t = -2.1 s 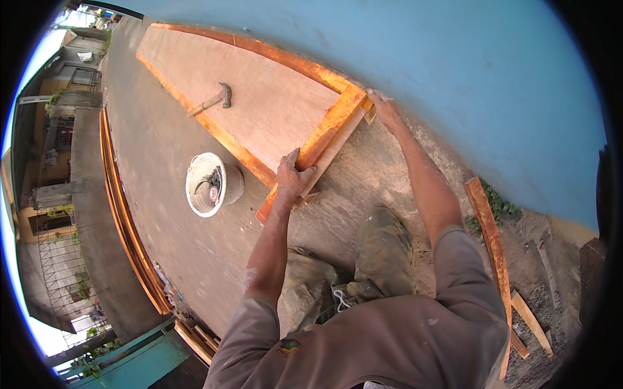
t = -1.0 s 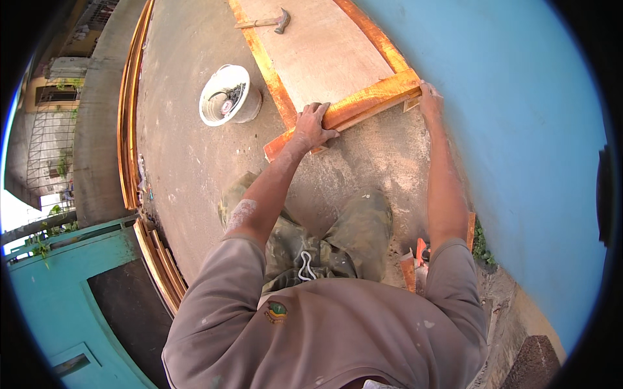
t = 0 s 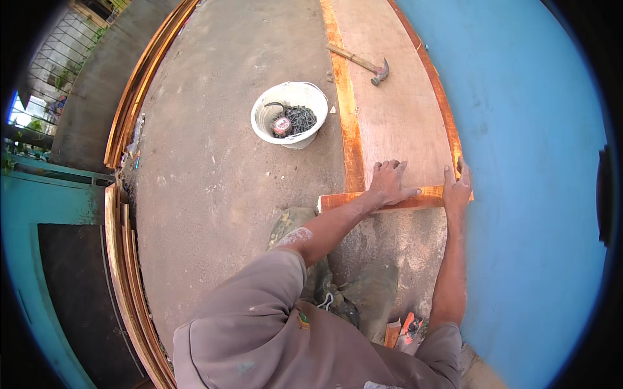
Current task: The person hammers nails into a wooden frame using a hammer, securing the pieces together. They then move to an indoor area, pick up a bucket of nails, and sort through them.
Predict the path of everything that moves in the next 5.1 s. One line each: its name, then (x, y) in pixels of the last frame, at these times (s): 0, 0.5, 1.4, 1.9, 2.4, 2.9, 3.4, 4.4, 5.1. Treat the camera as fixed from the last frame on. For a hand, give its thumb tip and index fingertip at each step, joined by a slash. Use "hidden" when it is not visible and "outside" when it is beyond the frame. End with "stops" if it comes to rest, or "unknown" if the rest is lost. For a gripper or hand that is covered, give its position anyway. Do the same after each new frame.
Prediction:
left hand: (411, 193)/(400, 162) (403, 156)/(391, 133) (300, 241)/(298, 218) (293, 302)/(292, 277) (219, 365)/(213, 333) (216, 369)/(215, 351) outside unknown
right hand: (448, 166)/(460, 157) (380, 91)/(384, 87) (337, 359)/(338, 362) (377, 358)/(400, 353) outside outside outside unknown

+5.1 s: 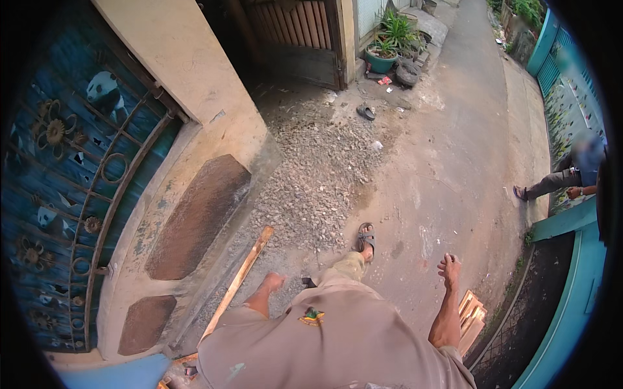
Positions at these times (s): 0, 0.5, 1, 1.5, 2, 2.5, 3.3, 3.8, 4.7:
left hand: (285, 277)/(284, 283) (268, 103)/(253, 104) (213, 38)/(192, 60) (207, 55)/(197, 59) (202, 58)/(198, 59) (199, 56)/(192, 68) (191, 51)/(205, 39) (220, 66)/(215, 74) (176, 93)/(177, 94)
right hand: (444, 256)/(444, 258) (430, 229)/(432, 236) (421, 93)/(422, 99) (380, 90)/(383, 94) (339, 65)/(341, 67) (332, 57)/(334, 59) (300, 60)/(305, 60) (249, 51)/(248, 50) (209, 51)/(210, 53)

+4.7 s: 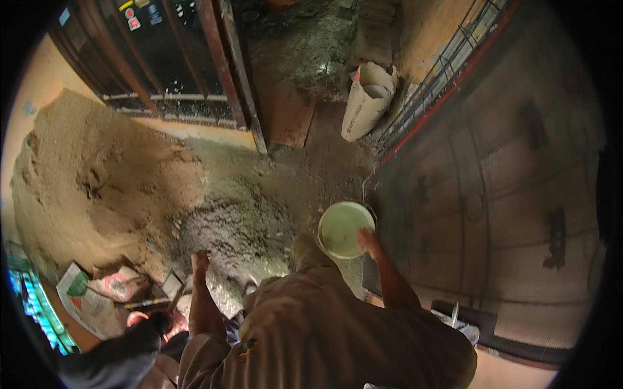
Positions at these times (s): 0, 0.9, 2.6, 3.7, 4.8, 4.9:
left hand: (207, 253)/(209, 254) (266, 124)/(258, 127) (264, 47)/(262, 50) (261, 20)/(261, 23) (238, 39)/(238, 40) (232, 36)/(233, 36)
right hand: (356, 232)/(355, 234) (369, 72)/(367, 75) (323, 18)/(324, 20) (318, 26)/(319, 28) (286, 12)/(288, 14) (278, 11)/(281, 13)

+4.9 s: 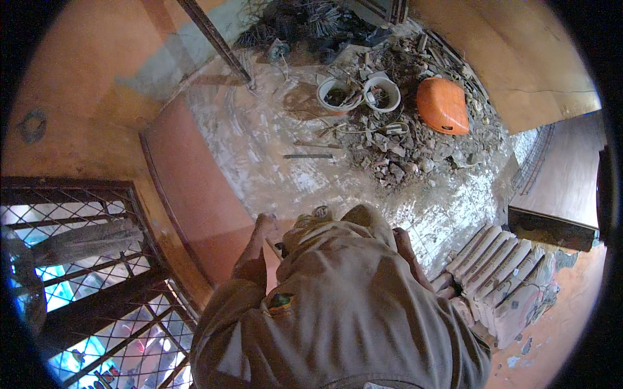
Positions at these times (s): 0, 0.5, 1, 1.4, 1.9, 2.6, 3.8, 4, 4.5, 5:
left hand: (277, 219)/(278, 222) (274, 185)/(273, 186) (263, 127)/(263, 128) (306, 110)/(308, 110) (303, 139)/(301, 140) (378, 144)/(378, 143) (509, 219)/(501, 212) (463, 236)/(458, 234) (410, 277)/(407, 275) (377, 281)/(372, 279)
right hand: (392, 230)/(392, 235) (381, 195)/(383, 198) (376, 176)/(375, 183) (277, 251)/(265, 254) (338, 245)/(332, 247) (445, 220)/(442, 219) (504, 234)/(501, 234) (504, 241)/(502, 241) (487, 226)/(485, 222) (432, 186)/(430, 180)

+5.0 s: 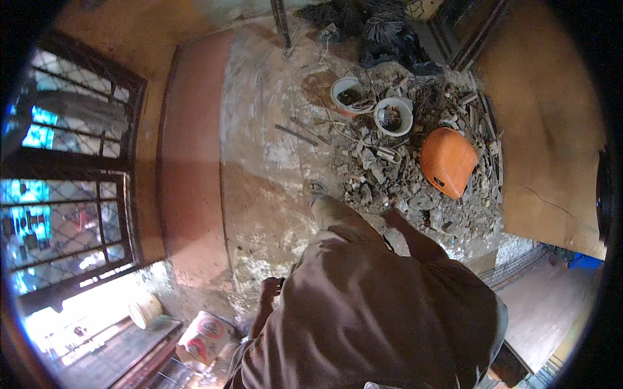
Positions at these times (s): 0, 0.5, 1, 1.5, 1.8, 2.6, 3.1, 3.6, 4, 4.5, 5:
left hand: (283, 276)/(280, 272) (225, 188)/(227, 189) (199, 75)/(201, 77) (247, 60)/(248, 60) (278, 15)/(277, 17) outside/(362, 0) (355, 20)/(358, 23) (363, 82)/(375, 85) (353, 78)/(364, 81) (357, 81)/(360, 83) (389, 101)/(388, 103)
right hand: (387, 222)/(389, 216) (349, 150)/(350, 147) (297, 143)/(297, 144) (324, 73)/(322, 80) (323, 78)/(320, 85) (315, 55)/(312, 58) (311, 72)/(307, 76) (336, 95)/(332, 104) (347, 101)/(351, 111) (369, 87)/(371, 96) (384, 106)/(384, 117)

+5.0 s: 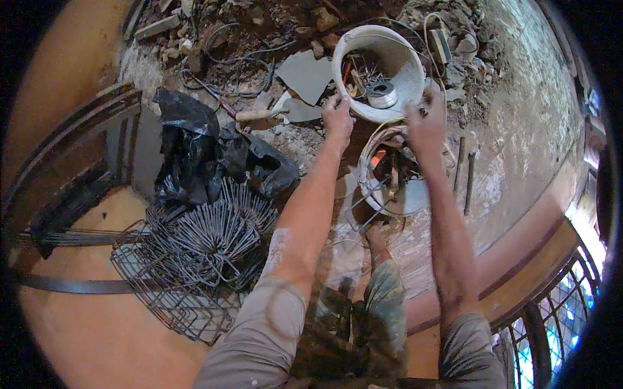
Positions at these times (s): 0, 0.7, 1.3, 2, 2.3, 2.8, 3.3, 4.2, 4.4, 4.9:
white bucket of rusty nails: (378, 74) (376, 76) (376, 76) (373, 75) (346, 94) (307, 180) (320, 196) (324, 194) (322, 197) (313, 194)
spool of silver wire: (381, 94) (381, 94) (381, 94) (375, 94) (373, 97) (427, 211) (421, 188) (388, 177) stops
orange pencil: (347, 74) (347, 74) (347, 74) (347, 74) (347, 74) (347, 74) (347, 74) (347, 74) (314, 184) (369, 205)
left hand: (347, 97)/(347, 96) (348, 131)/(339, 125) (367, 200)/(359, 175) (362, 101)/(344, 98) (335, 126)/(335, 121) (306, 215)/(306, 204) (319, 230)/(319, 221) (326, 237)/(321, 228) (324, 239)/(321, 229) (320, 233)/(317, 221)
right hand: (403, 104)/(428, 88) (355, 149)/(375, 125) (374, 142)/(386, 124) (383, 104)/(383, 89) (374, 114)/(381, 97) (425, 221)/(428, 212) (413, 195)/(426, 194) (306, 201)/(327, 178) (315, 200)/(330, 178) (361, 221)/(366, 202)

